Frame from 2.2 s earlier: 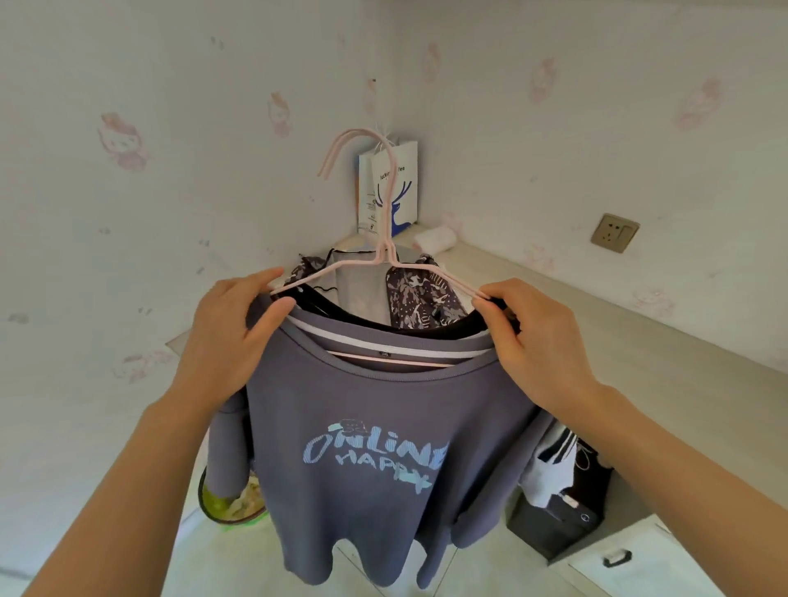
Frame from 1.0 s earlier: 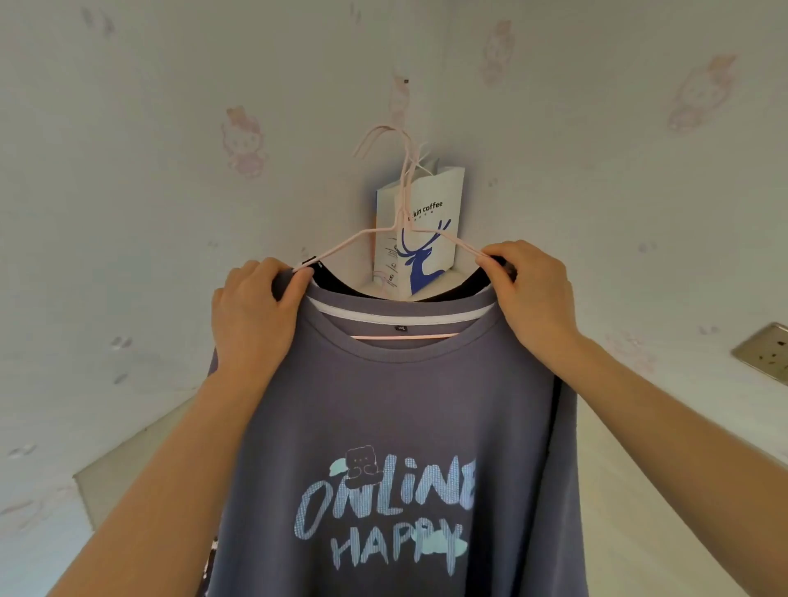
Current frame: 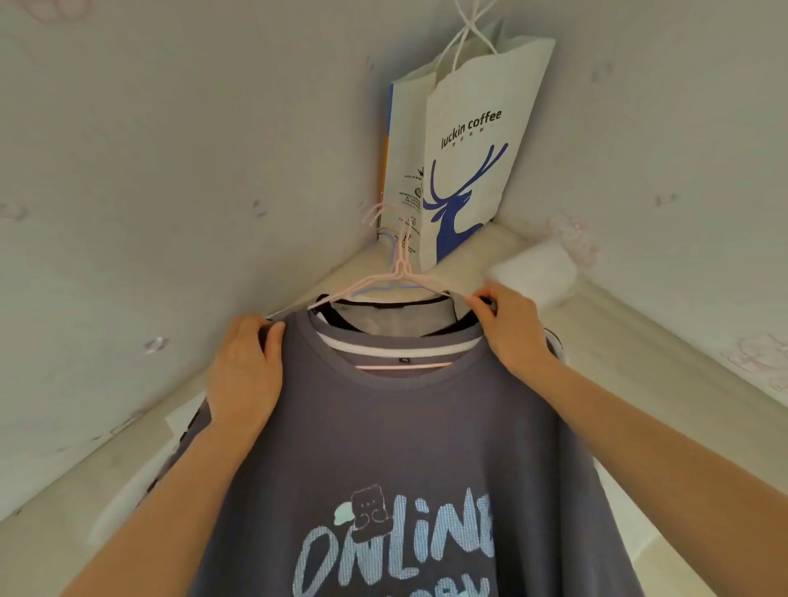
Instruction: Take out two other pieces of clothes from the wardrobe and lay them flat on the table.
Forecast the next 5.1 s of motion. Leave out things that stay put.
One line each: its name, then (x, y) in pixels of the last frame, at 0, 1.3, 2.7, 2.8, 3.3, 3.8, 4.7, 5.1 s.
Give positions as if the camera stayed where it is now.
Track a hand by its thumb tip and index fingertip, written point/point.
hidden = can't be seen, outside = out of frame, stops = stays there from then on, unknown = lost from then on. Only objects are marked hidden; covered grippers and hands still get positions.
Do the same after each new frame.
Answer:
bunch of shirts on hangers with gray printed T-shirt: (394, 492) (388, 502) outside outside outside outside hidden hidden
left hand: (273, 323)/(269, 330) (314, 347)/(296, 320) outside outside unknown
right hand: (469, 295)/(471, 303) (457, 328)/(465, 291) outside outside unknown

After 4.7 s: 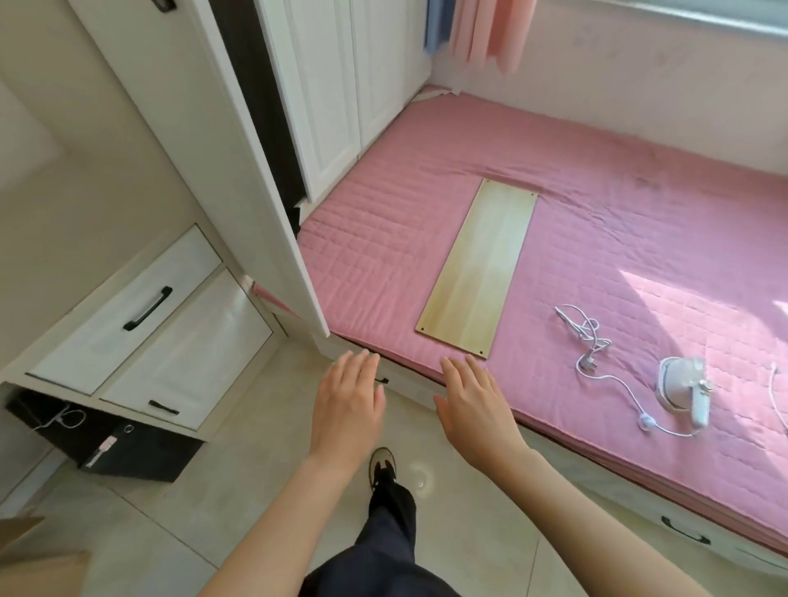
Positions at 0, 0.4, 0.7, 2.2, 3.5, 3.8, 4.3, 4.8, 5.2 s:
black drawstring pants on blue hanger: hidden (212, 110) (212, 110) (212, 110) (189, 75) (179, 70) (166, 63) (190, 76) (228, 100)
black top on pink hanger: hidden (237, 110) (237, 110) (237, 110) (223, 69) (215, 57) (206, 43) (229, 55) (261, 65)
left hand: (374, 391)/(370, 361) (359, 291)/(355, 270) (343, 240)/(343, 223) outside outside outside outside outside outside
right hand: (441, 402)/(451, 365) (404, 292)/(413, 265) (383, 236)/(391, 210) outside outside outside outside outside outside

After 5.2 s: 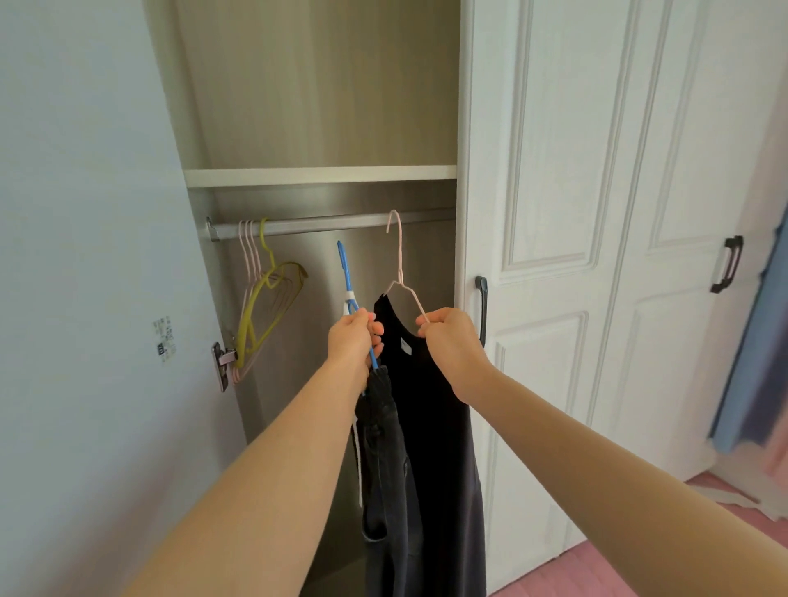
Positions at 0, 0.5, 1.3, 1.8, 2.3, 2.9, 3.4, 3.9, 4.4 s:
black drawstring pants on blue hanger: (388, 480) outside hidden hidden hidden hidden hidden hidden hidden
black top on pink hanger: (443, 455) outside hidden hidden hidden hidden hidden hidden hidden
left hand: (363, 311)/(377, 318) (361, 385)/(382, 383) unknown
right hand: (426, 324)/(416, 321) (458, 389)/(441, 417) unknown

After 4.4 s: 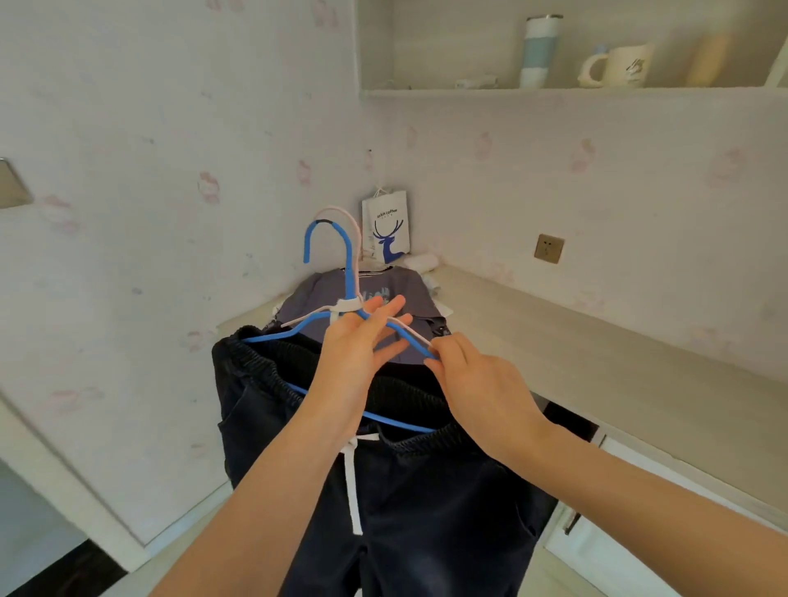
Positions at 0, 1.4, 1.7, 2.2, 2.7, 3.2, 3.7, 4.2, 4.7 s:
black drawstring pants on blue hanger: (394, 505) (337, 285) (344, 252) (366, 276) (367, 307) (360, 297) (366, 326) (372, 336) (375, 343)
black top on pink hanger: (400, 372) (366, 222) (367, 185) (376, 232) (378, 277) (367, 249) (373, 290) (377, 299) (379, 303)
left hand: (390, 306)/(392, 295) (282, 173)/(277, 185) (295, 146)/(290, 158) (330, 195)/(325, 202) (333, 235)/(328, 239) (326, 218)/(319, 221) (333, 256)/(331, 257) (335, 266)/(333, 267) (336, 271)/(333, 270)
right hand: (430, 362)/(443, 361) (382, 169)/(385, 171) (385, 140)/(386, 139) (393, 189)/(395, 192) (389, 224)/(392, 229) (378, 208)/(382, 212) (384, 247)/(388, 250) (386, 263)/(387, 262) (385, 265)/(390, 266)

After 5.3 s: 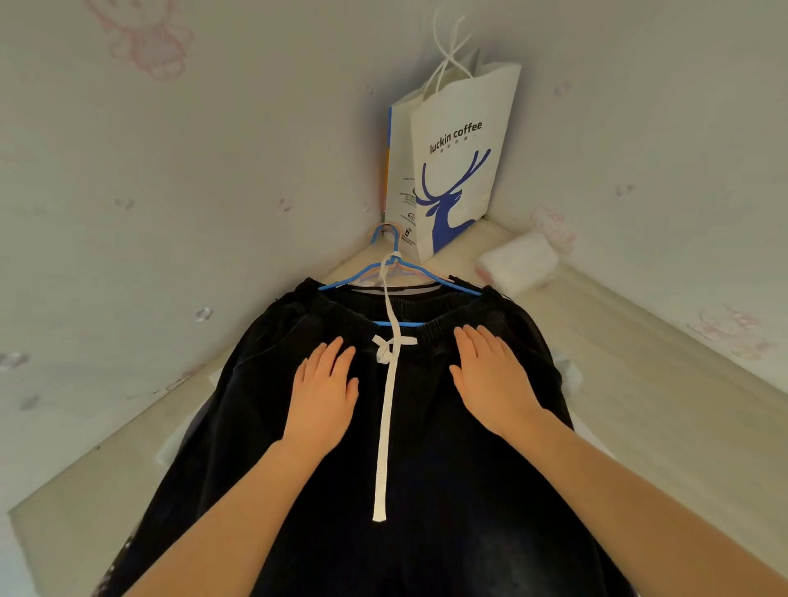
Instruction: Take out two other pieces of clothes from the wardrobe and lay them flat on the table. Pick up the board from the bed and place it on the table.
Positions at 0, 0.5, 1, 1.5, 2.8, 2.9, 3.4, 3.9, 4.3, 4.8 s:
left hand: (353, 377)/(348, 343) outside/(346, 561) outside outside unknown
right hand: (450, 361)/(459, 322) outside/(454, 569) outside outside unknown

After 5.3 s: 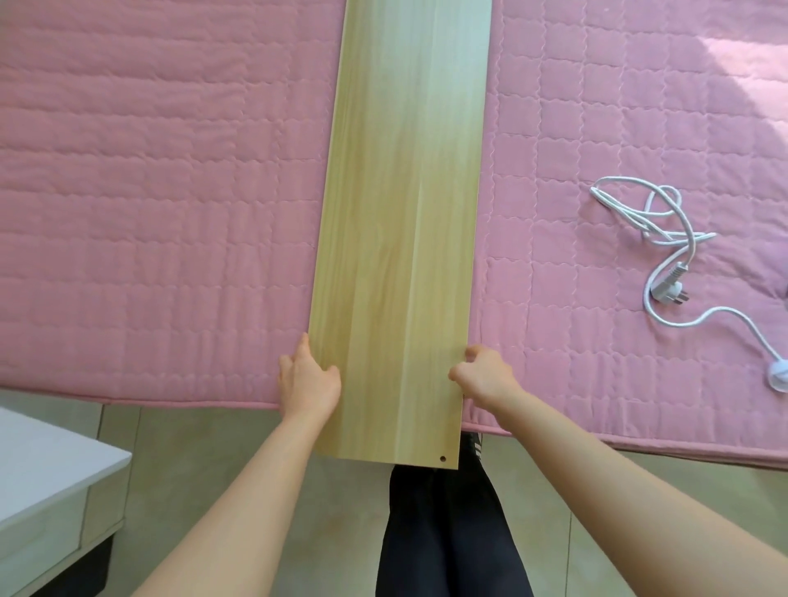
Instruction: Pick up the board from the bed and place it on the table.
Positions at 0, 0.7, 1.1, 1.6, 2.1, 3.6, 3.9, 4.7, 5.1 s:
light wooden board: (404, 209) (401, 218) (379, 300) (371, 325) (367, 330) outside outside outside hidden
left hand: (327, 368)/(300, 332) (341, 252)/(313, 223) (314, 323)/(286, 290) (306, 328)/(289, 329) (299, 322)/(291, 325) outside unknown
right hand: (460, 372)/(453, 360) (455, 254)/(461, 256) (441, 338)/(445, 302) (432, 334)/(432, 337) (448, 315)/(443, 291) outside unknown

